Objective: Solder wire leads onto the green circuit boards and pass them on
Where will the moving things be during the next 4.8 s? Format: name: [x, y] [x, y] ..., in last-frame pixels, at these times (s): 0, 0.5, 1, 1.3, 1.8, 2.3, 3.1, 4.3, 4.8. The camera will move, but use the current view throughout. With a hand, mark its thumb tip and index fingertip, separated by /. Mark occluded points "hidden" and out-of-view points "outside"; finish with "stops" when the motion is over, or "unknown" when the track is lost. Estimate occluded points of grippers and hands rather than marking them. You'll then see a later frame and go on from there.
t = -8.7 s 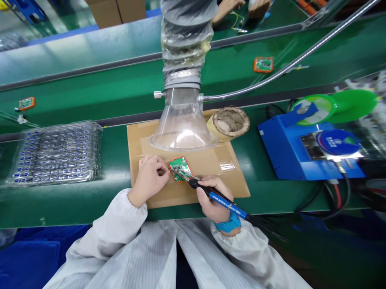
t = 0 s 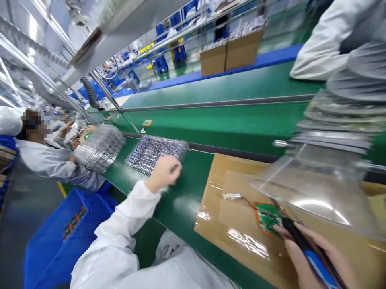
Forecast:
blue and black soldering iron: [312, 258] [316, 263] [320, 268] [322, 272] [340, 279] [341, 272] outside outside outside
green circuit board with orange rim: [270, 218] [269, 216] [269, 215] [269, 215] [286, 215] [284, 214] [274, 217] [271, 218] [267, 218]
small blue component with leads: hidden hidden hidden [140, 159] [245, 221] [248, 222] [247, 201] stops
left hand: [179, 169]/[180, 171] [134, 159]/[137, 160] [134, 163]/[134, 164] [151, 162]/[147, 163] [276, 240]/[260, 234] [272, 232]/[268, 234] [249, 205]/[248, 212] [251, 205]/[251, 209] [250, 204]/[248, 207]

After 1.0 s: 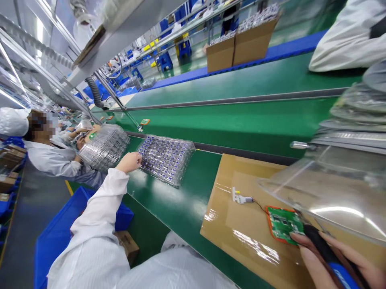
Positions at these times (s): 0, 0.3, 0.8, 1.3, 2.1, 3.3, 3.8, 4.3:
blue and black soldering iron: [347, 287] outside outside outside outside outside outside outside
green circuit board with orange rim: [285, 224] [285, 223] [307, 226] [304, 224] [289, 225] [286, 226] [281, 225] [258, 210]
small blue component with leads: hidden [144, 161] [257, 228] [262, 230] [259, 206] [259, 206] [258, 205] hidden
left hand: [138, 163]/[139, 164] [156, 163]/[152, 165] [294, 252]/[275, 244] [289, 243]/[284, 245] [261, 211]/[260, 218] [263, 211]/[264, 216] [262, 210]/[261, 213] [253, 200]/[245, 201]

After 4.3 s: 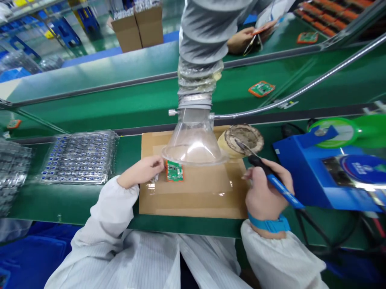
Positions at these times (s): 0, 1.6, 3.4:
green circuit board with orange rim: [174, 170] [63, 109] [63, 109]

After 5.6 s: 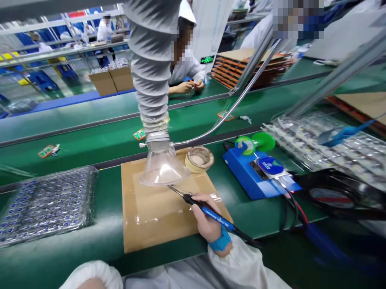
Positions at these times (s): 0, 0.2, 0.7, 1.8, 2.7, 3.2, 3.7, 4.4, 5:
blue and black soldering iron: [209, 212] [211, 212] [217, 210] [201, 207] [175, 216] [177, 219] [179, 222] [187, 214] [185, 209]
green circuit board with orange rim: [140, 134] [140, 134] [140, 134] [160, 203] [158, 202] [159, 202] [159, 203] [160, 198] [161, 195]
small blue component with leads: hidden hidden hidden hidden hidden hidden [20, 221] [160, 213] [147, 202]
right hand: [193, 202]/[191, 199] [194, 202]/[193, 199] [198, 203]/[198, 198] [180, 201]/[183, 192] [162, 217]/[162, 197] unknown

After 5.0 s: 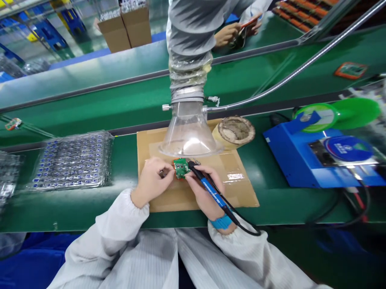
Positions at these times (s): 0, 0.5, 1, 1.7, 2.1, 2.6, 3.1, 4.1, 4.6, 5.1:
blue and black soldering iron: [207, 185] [224, 194] [218, 195] [219, 197] [217, 197] [218, 198] [225, 198] [252, 194] [251, 196] [235, 191]
green circuit board with orange rim: [182, 168] [177, 165] [172, 162] [172, 162] [172, 160] [172, 160] [173, 159] [115, 102] stops
green circuit board with orange rim: [208, 95] [208, 95] [208, 95] [208, 95] [208, 95] [208, 95] [208, 95] [208, 95] [137, 102] [176, 180]
small blue component with leads: [163, 173] [164, 164] [165, 165] hidden hidden hidden hidden hidden hidden hidden
left hand: [174, 171]/[173, 175] [169, 168]/[168, 172] [168, 168]/[168, 172] [167, 168]/[169, 173] [167, 167]/[168, 173] [167, 167]/[168, 172] [167, 167]/[166, 172] [113, 115]/[112, 111] [137, 118]/[135, 117] [169, 174]/[166, 177]
right hand: [188, 176]/[194, 169] [201, 184]/[201, 180] [195, 183]/[196, 181] [196, 184]/[197, 181] [195, 184]/[196, 182] [196, 185]/[197, 182] [200, 184]/[201, 181] [226, 179]/[226, 178] [224, 181]/[225, 180] [215, 179]/[216, 176]

